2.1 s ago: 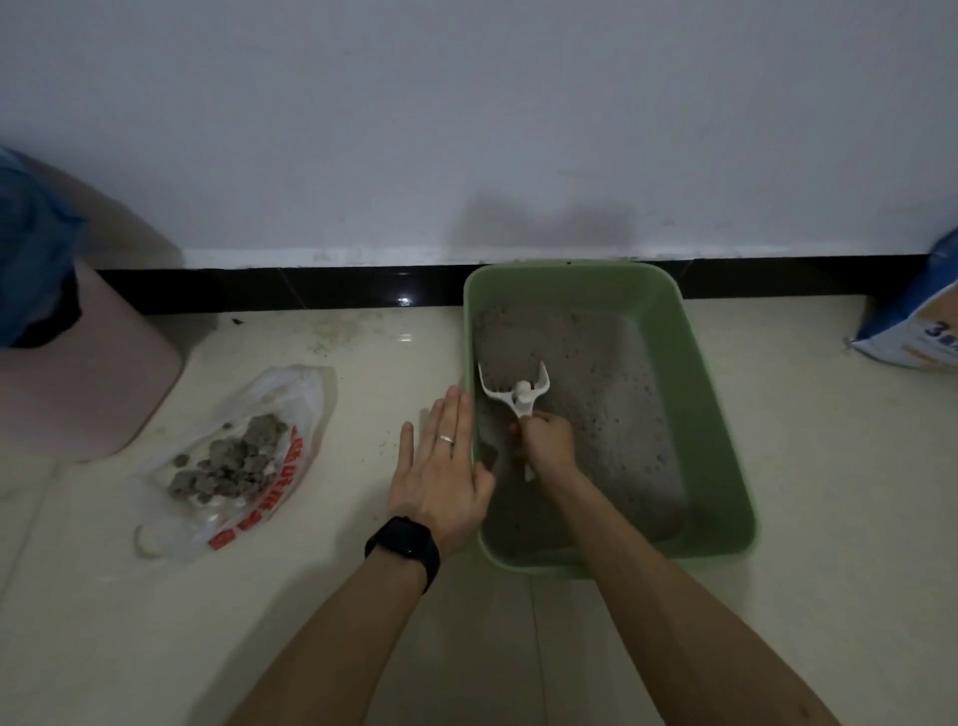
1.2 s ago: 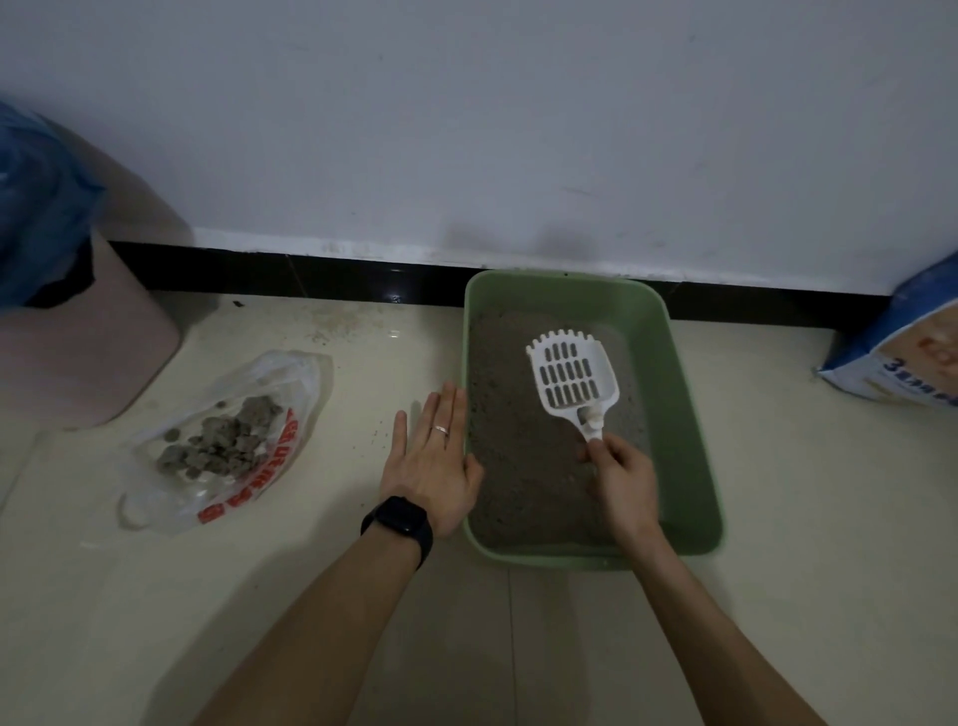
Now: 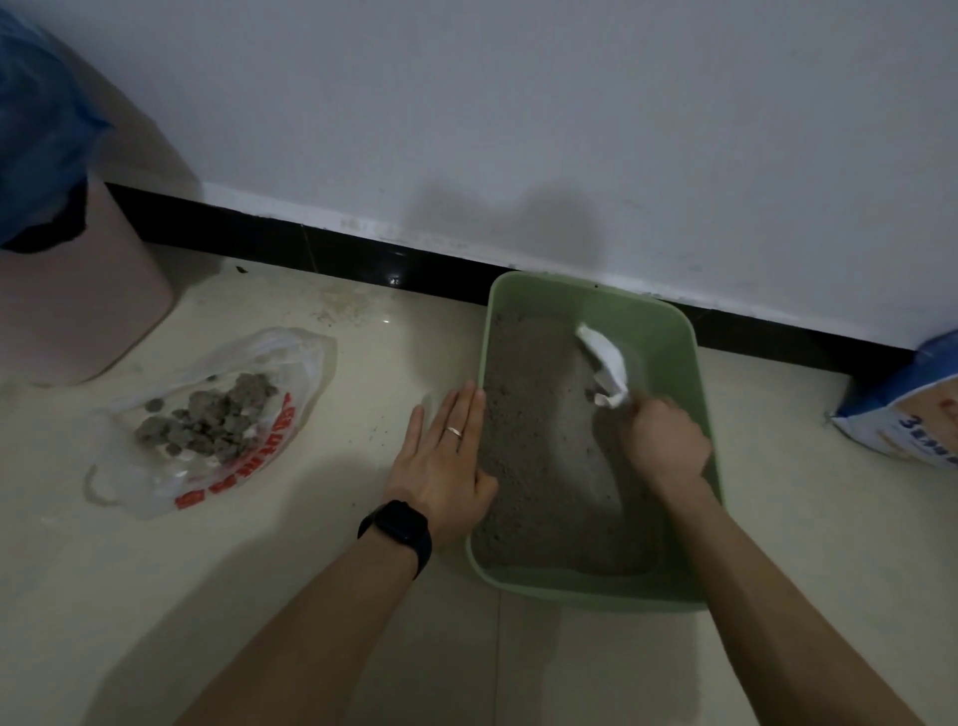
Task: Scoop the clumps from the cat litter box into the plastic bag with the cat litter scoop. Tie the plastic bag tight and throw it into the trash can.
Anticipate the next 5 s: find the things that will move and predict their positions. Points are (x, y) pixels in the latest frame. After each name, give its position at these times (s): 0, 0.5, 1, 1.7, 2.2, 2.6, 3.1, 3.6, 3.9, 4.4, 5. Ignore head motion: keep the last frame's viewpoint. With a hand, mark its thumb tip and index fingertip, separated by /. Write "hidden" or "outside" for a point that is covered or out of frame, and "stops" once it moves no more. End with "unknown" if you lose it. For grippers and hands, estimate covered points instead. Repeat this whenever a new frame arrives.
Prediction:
white slotted litter scoop: (609, 377) (598, 515) (596, 377) (679, 572) (588, 429) (605, 419) (577, 441) (479, 310) (208, 249) (146, 272) (114, 284)
clear plastic bag with red print: (213, 424) (213, 424) (213, 424) (213, 424) (213, 424) (213, 424) (213, 424) (213, 424) (213, 424) (213, 424) (177, 413)
left hand: (483, 459)/(473, 384) (487, 458)/(475, 383) (485, 463)/(473, 385) (487, 459)/(474, 382) (483, 459)/(471, 382) (485, 459)/(475, 382) (482, 460)/(473, 389) (384, 405)/(387, 342) (138, 419)/(89, 359) (137, 443)/(78, 389) (24, 417)/(27, 438)
right hand: (633, 409)/(638, 406) (616, 550)/(603, 520) (608, 397)/(600, 383) (702, 576)/(702, 546) (597, 452)/(606, 445) (611, 443)/(606, 427) (597, 464)/(586, 434) (530, 355)/(529, 350) (319, 276)/(323, 286) (251, 255)/(261, 251) (270, 327)/(279, 329)

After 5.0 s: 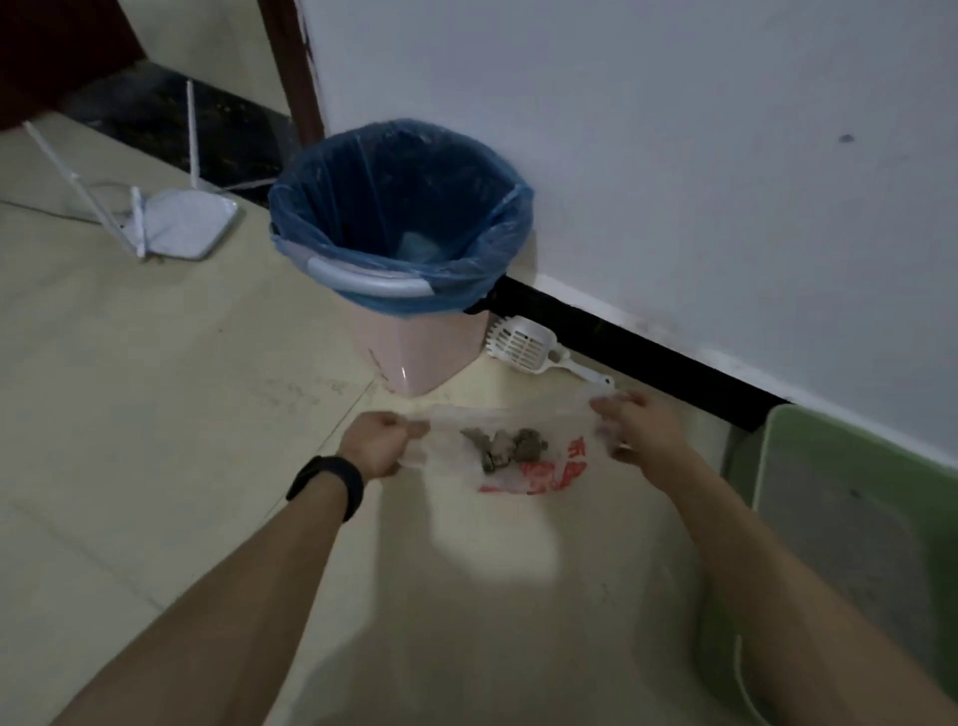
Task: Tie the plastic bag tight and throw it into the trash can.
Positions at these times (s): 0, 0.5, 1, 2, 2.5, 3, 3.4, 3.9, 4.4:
clear plastic bag with red print: (512, 449) (518, 449) (497, 468) (535, 470) (510, 464) (512, 510) (507, 443) (489, 445) (475, 463)
left hand: (428, 422)/(420, 436) (472, 298)/(462, 313) (496, 328)/(487, 322) (592, 333)/(585, 328) (509, 351)/(525, 336) (501, 379)/(527, 341) (526, 358)/(529, 402) (490, 314)/(498, 316) (349, 408)/(362, 410)
right hand: (592, 403)/(597, 406) (651, 386)/(638, 383) (536, 493)/(602, 443) (589, 335)/(575, 349) (569, 380)/(543, 396) (525, 374)/(537, 413) (555, 360)/(563, 355) (562, 334)/(563, 383) (596, 446)/(592, 469)

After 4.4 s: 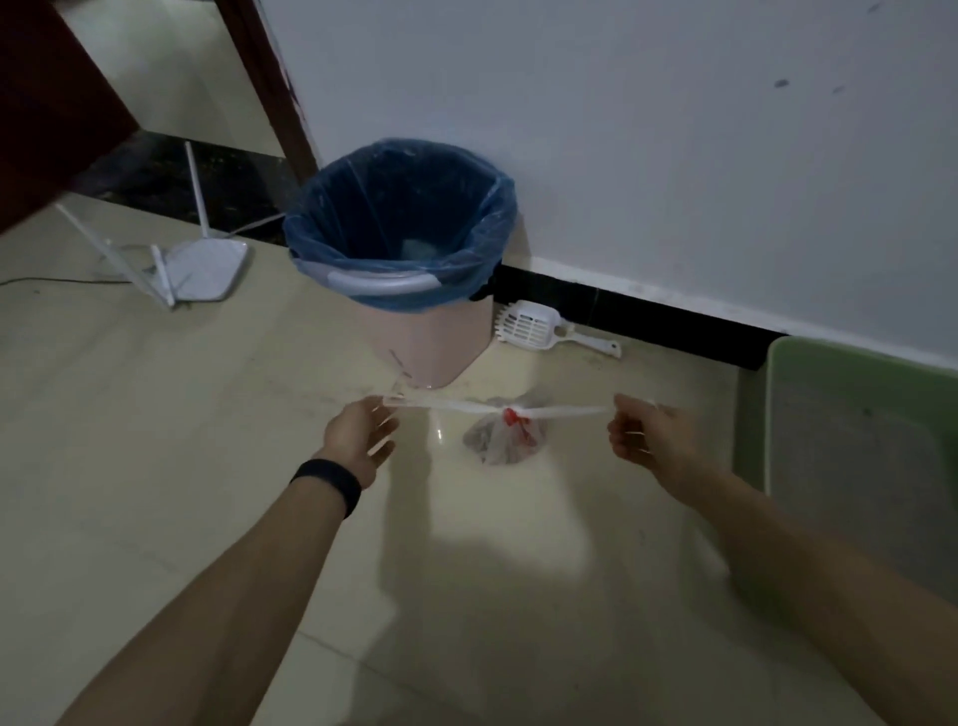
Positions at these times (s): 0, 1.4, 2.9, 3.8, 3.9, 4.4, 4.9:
clear plastic bag with red print: (504, 431) (514, 443) (509, 455) (507, 461) (510, 468) (509, 479) (494, 405)
left hand: (383, 399)/(396, 399) (518, 386)/(512, 392) (510, 394)/(512, 410) (471, 417)/(478, 418) (476, 423)/(477, 421) (512, 467)/(511, 460) (493, 361)/(489, 364)
right hand: (612, 399)/(612, 421) (527, 360)/(515, 395) (527, 401)/(537, 400) (556, 434)/(563, 443) (554, 444)/(561, 454) (514, 473)/(508, 449) (525, 371)/(518, 397)

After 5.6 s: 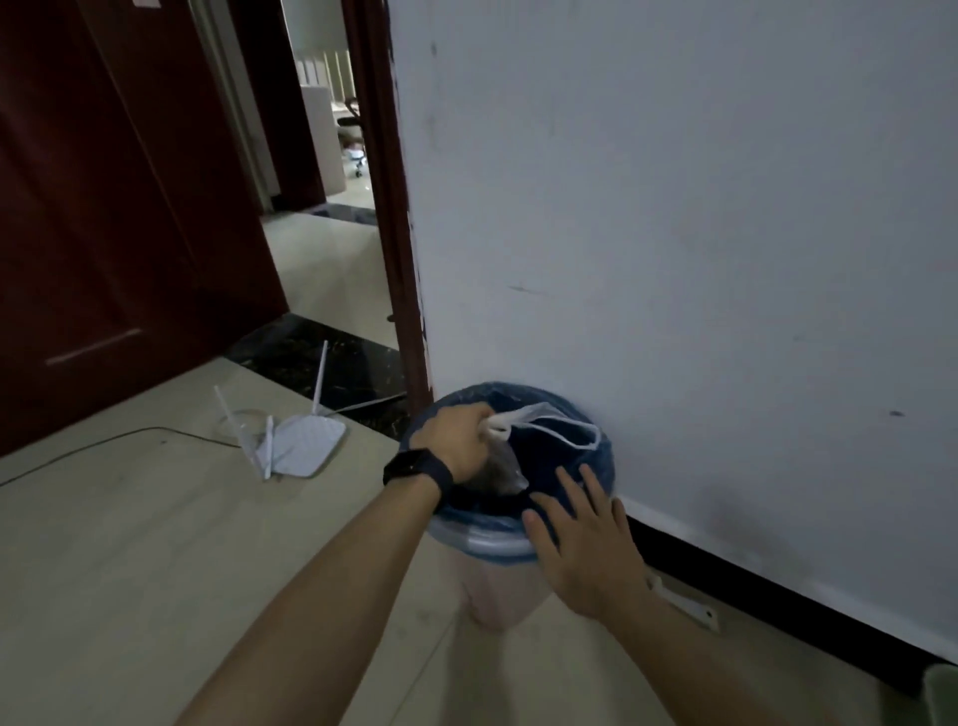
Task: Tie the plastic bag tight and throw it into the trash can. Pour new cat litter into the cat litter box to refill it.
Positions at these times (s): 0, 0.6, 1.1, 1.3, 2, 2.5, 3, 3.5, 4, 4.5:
clear plastic bag with red print: (506, 457) (521, 486) stops
left hand: (486, 433)/(494, 435) (910, 349)/(835, 374) unknown

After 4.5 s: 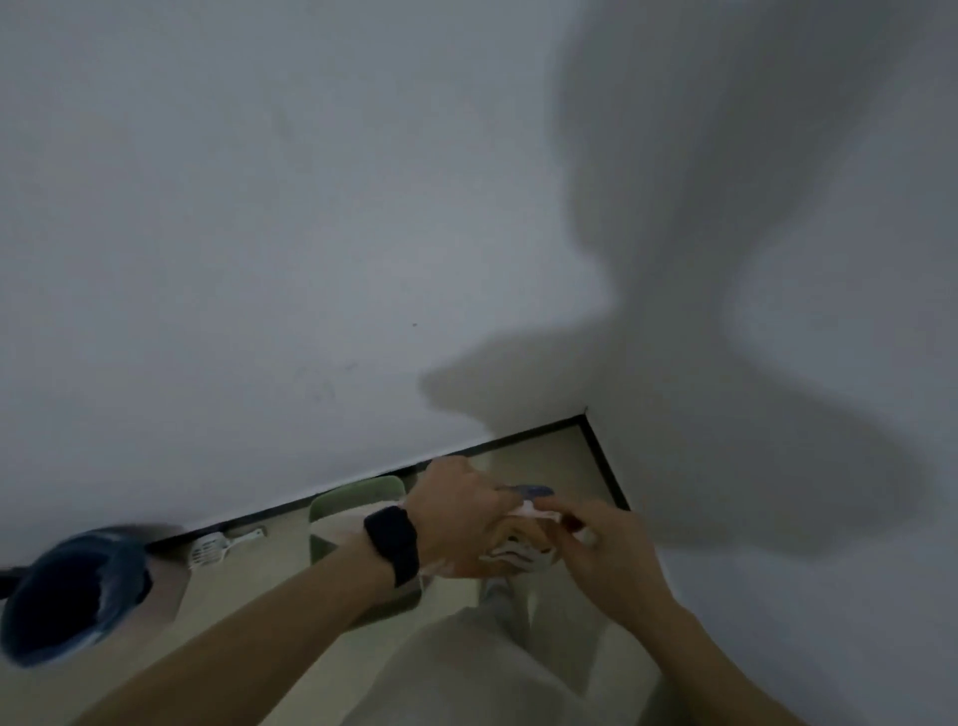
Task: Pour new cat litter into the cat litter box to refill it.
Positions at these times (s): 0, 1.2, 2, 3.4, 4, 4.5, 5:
blue and orange cat litter bag: (509, 536) (369, 719) (382, 693) (375, 656) (399, 664) (388, 663) (405, 652)
left hand: (522, 532)/(517, 509) (274, 633)/(290, 633) (312, 592)/(318, 597) (309, 561)/(317, 564) (328, 577)/(337, 582) (326, 573)/(339, 577) (352, 614)/(346, 626)
right hand: (541, 517)/(531, 503) outside outside (365, 693)/(379, 688) (393, 715)/(401, 712) (397, 712)/(408, 707) (437, 721)/(444, 716)

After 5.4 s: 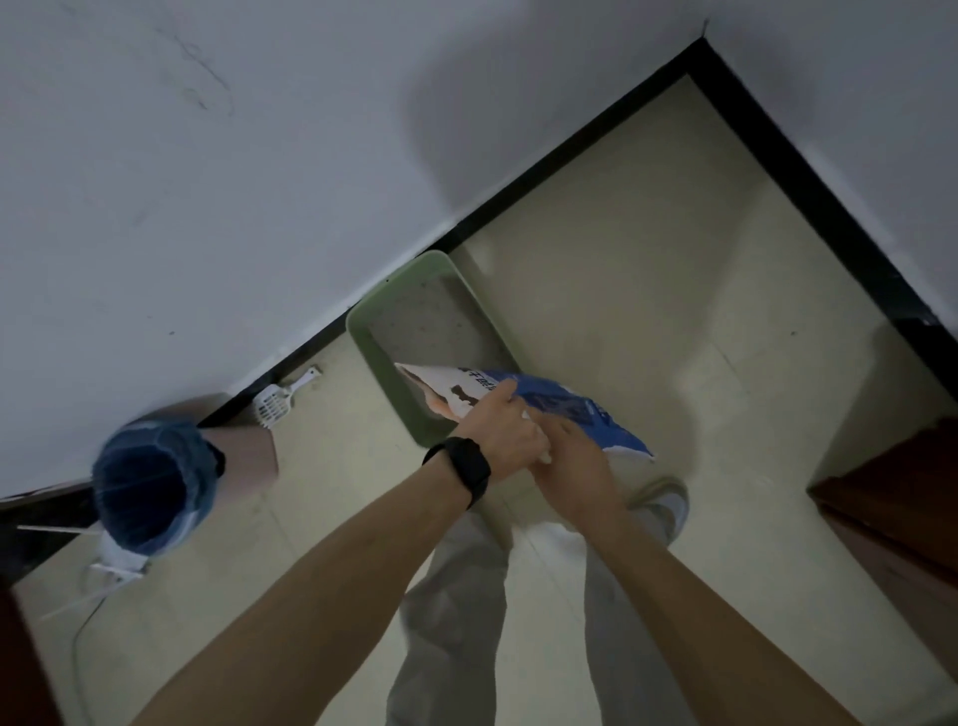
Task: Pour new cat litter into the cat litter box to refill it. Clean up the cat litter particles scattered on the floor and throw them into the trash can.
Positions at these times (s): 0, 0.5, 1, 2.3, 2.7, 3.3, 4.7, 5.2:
blue and orange cat litter bag: (539, 412) (590, 422) (708, 350) (642, 98) (642, 98) (642, 98) hidden hidden
left hand: (520, 435)/(511, 457) (490, 432)/(494, 396) (607, 334)/(614, 334) (642, 18)/(630, 27) (467, 277)/(461, 265) outside (341, 515)/(336, 488) (379, 520)/(382, 492)
right hand: (525, 448)/(528, 418) (638, 456)/(607, 444) (888, 290)/(929, 336) outside (626, 28)/(566, 58) outside (408, 536)/(433, 518) (396, 492)/(421, 479)

